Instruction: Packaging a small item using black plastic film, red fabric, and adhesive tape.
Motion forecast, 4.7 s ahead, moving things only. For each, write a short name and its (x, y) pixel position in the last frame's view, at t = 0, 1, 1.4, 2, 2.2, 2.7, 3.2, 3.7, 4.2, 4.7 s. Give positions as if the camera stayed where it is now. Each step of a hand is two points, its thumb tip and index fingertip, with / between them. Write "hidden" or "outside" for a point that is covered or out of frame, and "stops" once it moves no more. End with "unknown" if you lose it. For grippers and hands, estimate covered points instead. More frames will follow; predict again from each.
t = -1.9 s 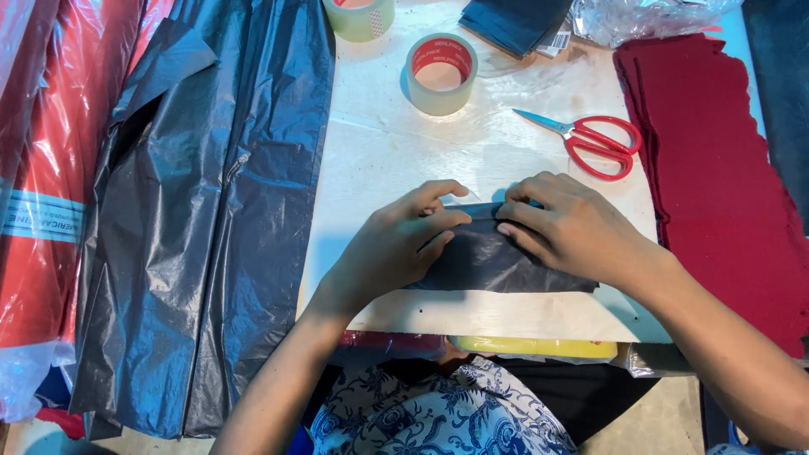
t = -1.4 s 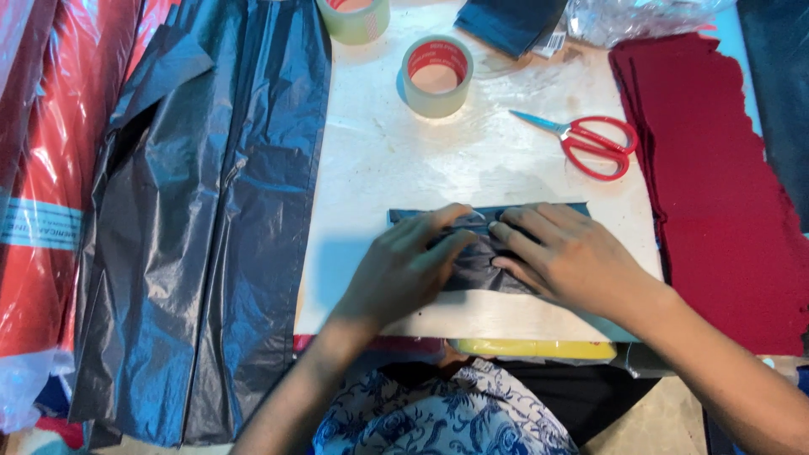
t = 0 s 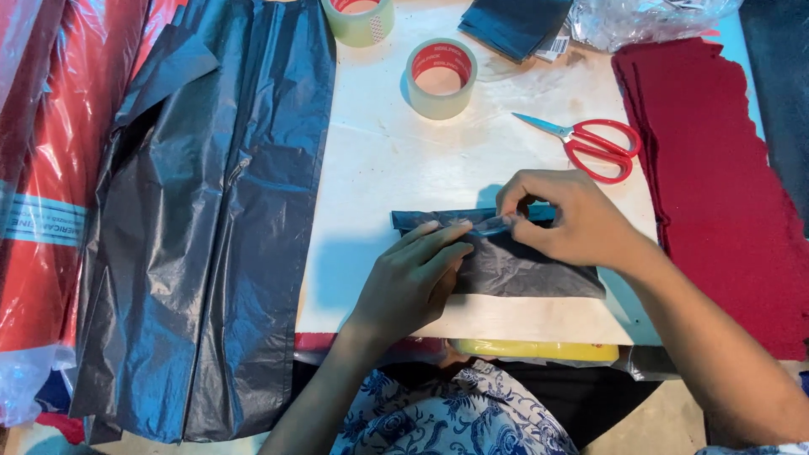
black plastic-wrapped package: (496, 255) (495, 257) (494, 257) (490, 255) (490, 252) (498, 251) (498, 251) (500, 247) (516, 206) (474, 224)
clear tape roll with red core: (441, 78) (441, 78) (441, 78) (441, 78) (441, 78) (463, 83) (430, 110) (423, 117) stops
left hand: (460, 262)/(474, 251) (469, 270)/(475, 248) (474, 274)/(482, 254) (458, 231)/(467, 219) (442, 140)/(444, 105) (460, 120)/(447, 106) (428, 151)/(430, 139) (486, 238)/(474, 206) (483, 216)/(472, 204) (397, 215)/(360, 186)
right hand: (506, 217)/(509, 217) (486, 218)/(485, 213) (484, 239)/(484, 220) (495, 242)/(494, 227) (505, 231)/(501, 218) (526, 160)/(516, 154) (525, 204)/(518, 186) (504, 319)/(516, 311) (512, 288)/(520, 239) (535, 230)/(515, 209)

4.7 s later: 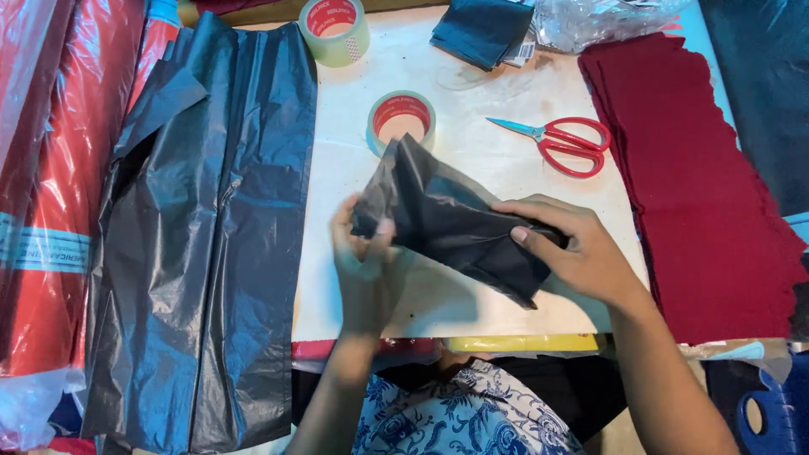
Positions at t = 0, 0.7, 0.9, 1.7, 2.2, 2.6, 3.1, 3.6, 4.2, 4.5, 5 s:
black plastic-wrapped package: (453, 224) (446, 253) (446, 257) (445, 260) (446, 262) (444, 262) (441, 263) (437, 263) (440, 256) stops
left hand: (380, 221)/(345, 196) (459, 224)/(463, 222) (458, 225)/(457, 227) (468, 227)/(462, 231) (457, 223)/(454, 232) (452, 225)/(451, 226) (438, 228)/(438, 232) (416, 225)/(420, 227) (404, 222)/(408, 219) (440, 232)/(447, 228) (435, 233)/(434, 244)
right hand: (512, 226)/(492, 207) (516, 226)/(508, 218) (513, 220)/(508, 219) (509, 226)/(502, 213) (509, 229)/(499, 223) (498, 227)/(496, 225) (489, 229)/(484, 221) (489, 233)/(488, 234) (489, 226)/(490, 225) (494, 228)/(495, 230) (525, 226)/(516, 209)

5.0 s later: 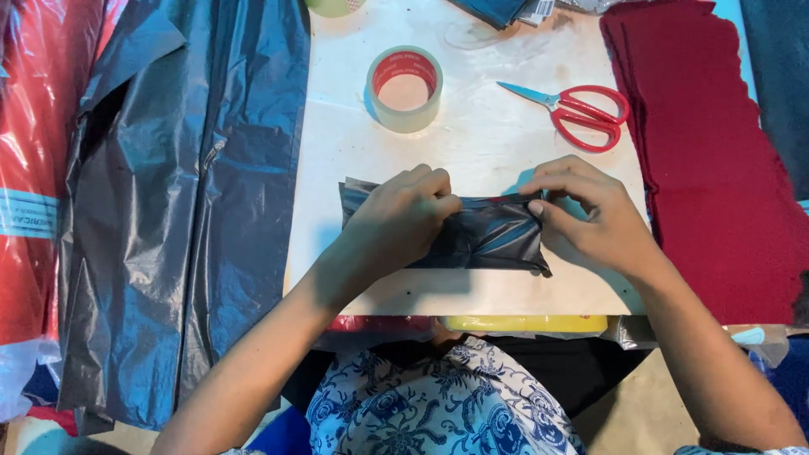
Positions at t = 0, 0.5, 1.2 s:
left hand: (436, 206)/(435, 219) (454, 195)/(448, 204) (439, 196)/(444, 197)

